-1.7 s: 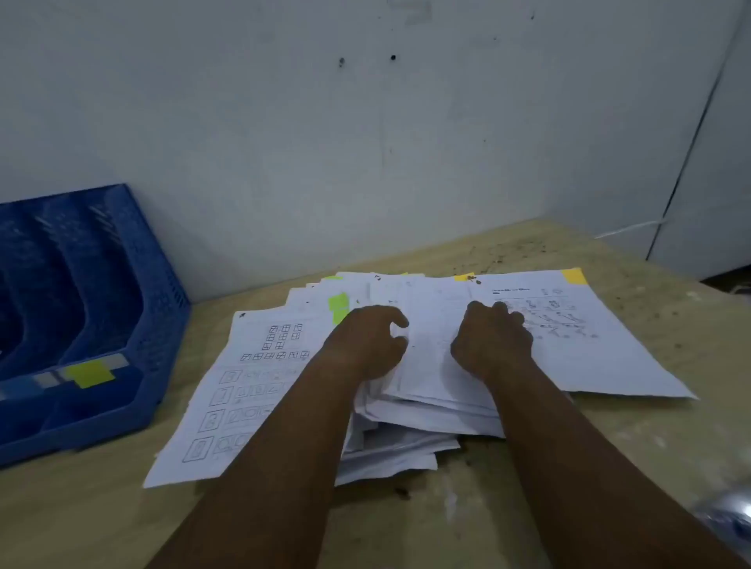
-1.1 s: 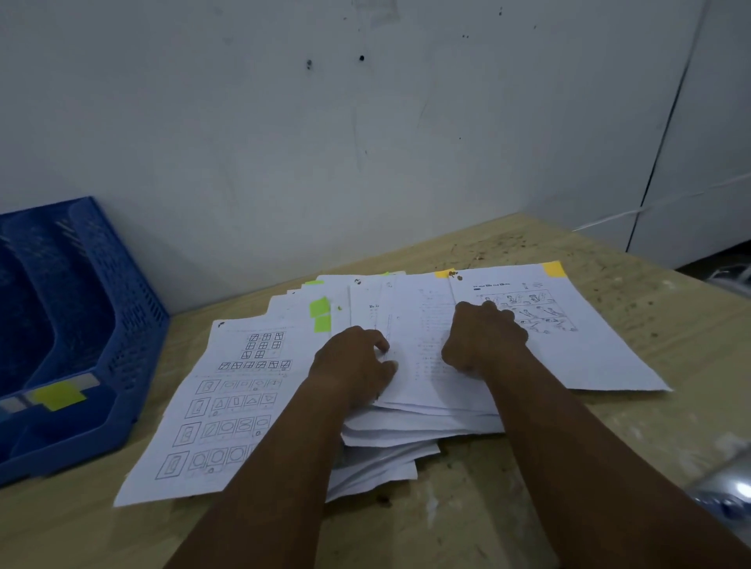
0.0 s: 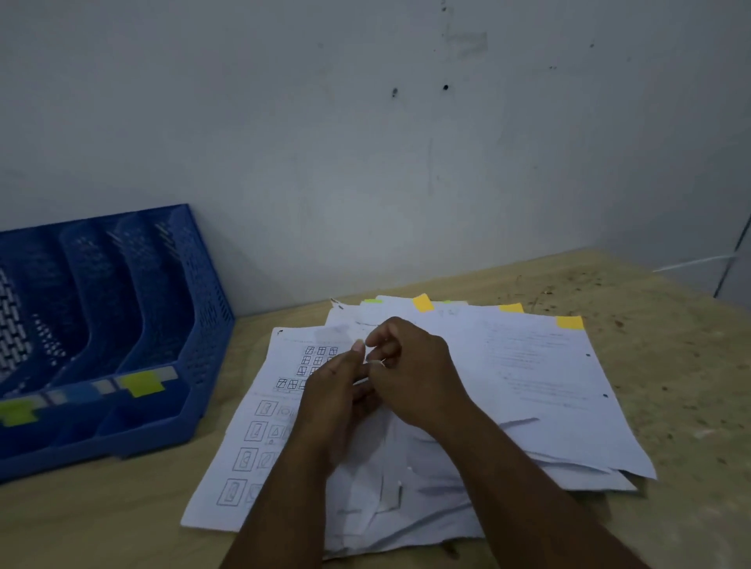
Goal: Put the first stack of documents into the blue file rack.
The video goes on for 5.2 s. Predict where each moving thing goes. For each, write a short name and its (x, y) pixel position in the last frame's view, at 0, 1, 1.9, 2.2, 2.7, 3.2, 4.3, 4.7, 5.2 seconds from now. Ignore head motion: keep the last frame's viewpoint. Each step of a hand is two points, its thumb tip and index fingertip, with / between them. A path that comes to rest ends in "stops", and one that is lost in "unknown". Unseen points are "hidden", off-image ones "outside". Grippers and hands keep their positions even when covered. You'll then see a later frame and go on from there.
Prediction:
yellow-tabbed worksheet with line drawings and stained corner: (411, 358) (364, 361) (196, 315) (106, 304) outside outside outside outside outside
left hand: (363, 345)/(384, 355) (303, 341)/(303, 332) (169, 323)/(122, 304) (30, 306)/(22, 331) outside outside outside outside outside
right hand: (378, 367)/(369, 350) (388, 367)/(397, 340) (235, 298)/(224, 260) (162, 280)/(148, 245) (64, 234)/(64, 194) outside (36, 349)/(36, 320) (45, 342)/(41, 316) (43, 345)/(38, 320)

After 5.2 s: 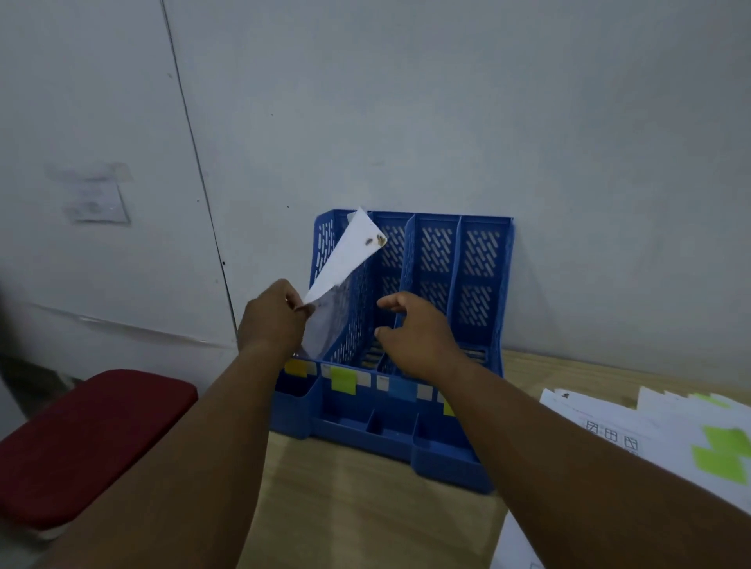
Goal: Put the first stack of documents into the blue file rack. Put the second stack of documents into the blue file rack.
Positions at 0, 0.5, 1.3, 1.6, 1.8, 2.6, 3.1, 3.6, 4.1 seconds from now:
left hand: (309, 300)/(296, 309) (287, 282)/(289, 318) (440, 350)/(396, 307) (654, 450)/(612, 411) outside outside outside outside outside
right hand: (381, 327)/(379, 302) (376, 334)/(375, 309) (481, 356)/(488, 312) (670, 438)/(679, 378) outside outside outside outside outside

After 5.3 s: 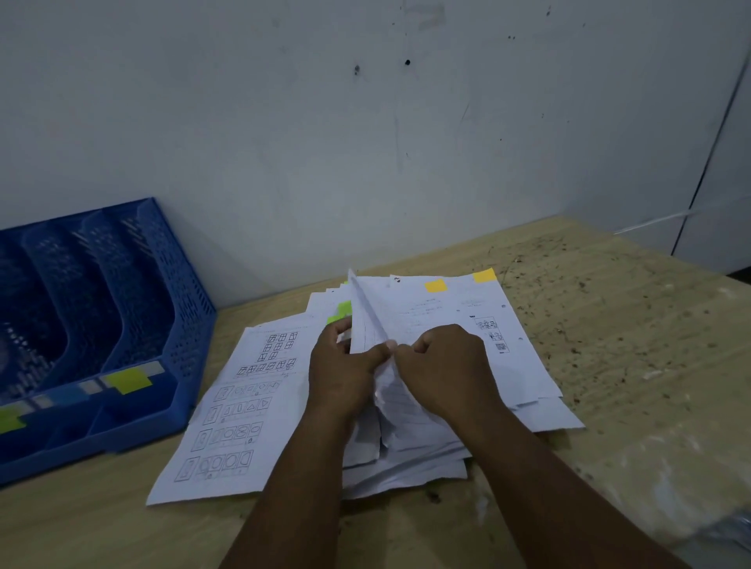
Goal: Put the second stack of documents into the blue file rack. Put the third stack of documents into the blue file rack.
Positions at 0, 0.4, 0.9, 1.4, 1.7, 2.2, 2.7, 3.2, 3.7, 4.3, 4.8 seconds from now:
yellow-tabbed document with lines of text: (375, 331) (398, 295) (349, 267) (187, 273) outside outside outside outside outside outside outside
left hand: (399, 341)/(361, 316) (392, 296)/(398, 311) (309, 302)/(316, 282) (140, 291)/(131, 283) outside outside outside outside outside (70, 342)/(42, 327) (283, 331)/(277, 319)
right hand: (400, 340)/(420, 378) (398, 322)/(394, 332) (375, 290)/(396, 261) (237, 283)/(246, 253) (67, 298)/(84, 254) outside/(9, 300) (42, 348)/(45, 309) (59, 343)/(64, 305) (79, 342)/(80, 306) (134, 334)/(132, 294) (299, 328)/(304, 295)

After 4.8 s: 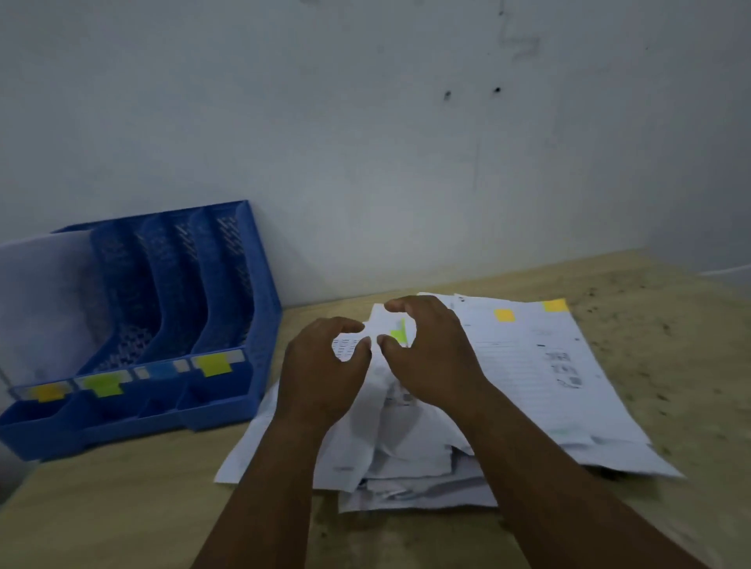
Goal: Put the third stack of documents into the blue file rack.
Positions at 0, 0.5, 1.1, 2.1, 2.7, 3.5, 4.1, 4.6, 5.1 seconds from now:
yellow-tabbed form with ruled table: (502, 375) (502, 375) (480, 371) (432, 343) (236, 286) outside (44, 265) (62, 260) (75, 272)
left hand: (365, 336)/(359, 323) (457, 372)/(419, 347) (432, 362)/(434, 367) (388, 333)/(370, 318) (192, 290)/(186, 283) outside outside/(7, 301) (5, 289)/(33, 304) (19, 293)/(43, 323)
right hand: (381, 335)/(387, 304) (470, 372)/(479, 349) (459, 376)/(475, 352) (493, 332)/(489, 301) (341, 285)/(343, 255) (204, 311)/(200, 288) (209, 316)/(205, 292) (196, 314)/(191, 293) (194, 322)/(187, 301)

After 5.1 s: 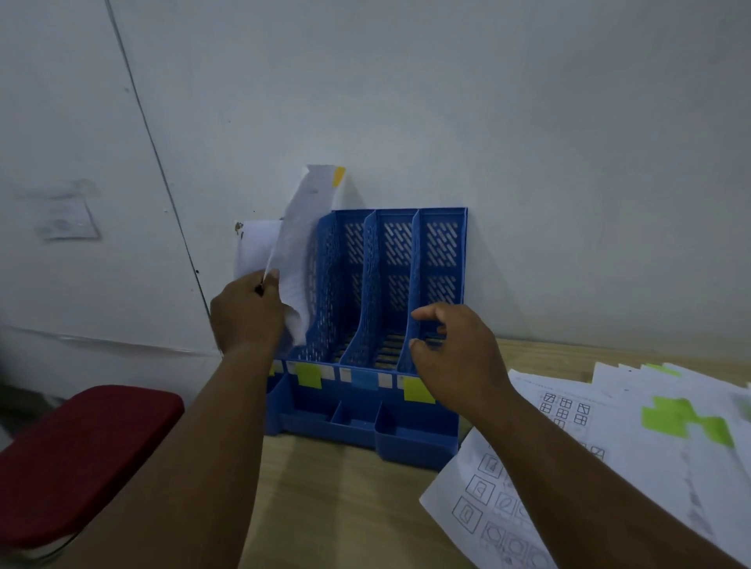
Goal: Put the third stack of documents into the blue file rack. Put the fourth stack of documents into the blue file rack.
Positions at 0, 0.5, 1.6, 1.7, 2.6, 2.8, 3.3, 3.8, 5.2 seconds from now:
yellow-tabbed form with ruled table: (297, 256) (294, 264) (285, 284) stops
yellow-tabbed worksheet with comic panels: outside outside outside outside outside outside outside outside (623, 402)
left hand: (268, 269)/(278, 302) (260, 273)/(259, 280) (289, 311)/(249, 305) (321, 316)/(293, 319) outside outside outside outside outside
right hand: (414, 338)/(412, 313) (413, 339)/(410, 314) (428, 351)/(425, 324) (444, 357)/(443, 326) outside outside outside outside outside

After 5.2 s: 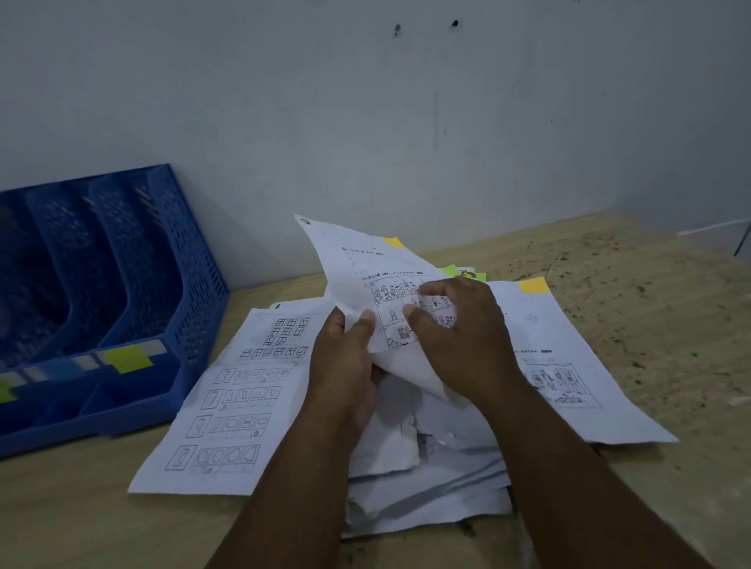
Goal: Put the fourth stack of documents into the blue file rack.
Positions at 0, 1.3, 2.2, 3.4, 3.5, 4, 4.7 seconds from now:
yellow-tabbed worksheet with comic panels: (397, 305) (145, 260) outside outside outside outside outside
left hand: (373, 313)/(377, 289) outside outside outside outside outside (17, 282)/outside
right hand: (409, 308)/(418, 295) (147, 261)/(150, 231) (34, 289)/(39, 256) (55, 294)/(57, 263) (57, 296)/(57, 266) (64, 302)/(68, 273) (115, 316)/(122, 279)

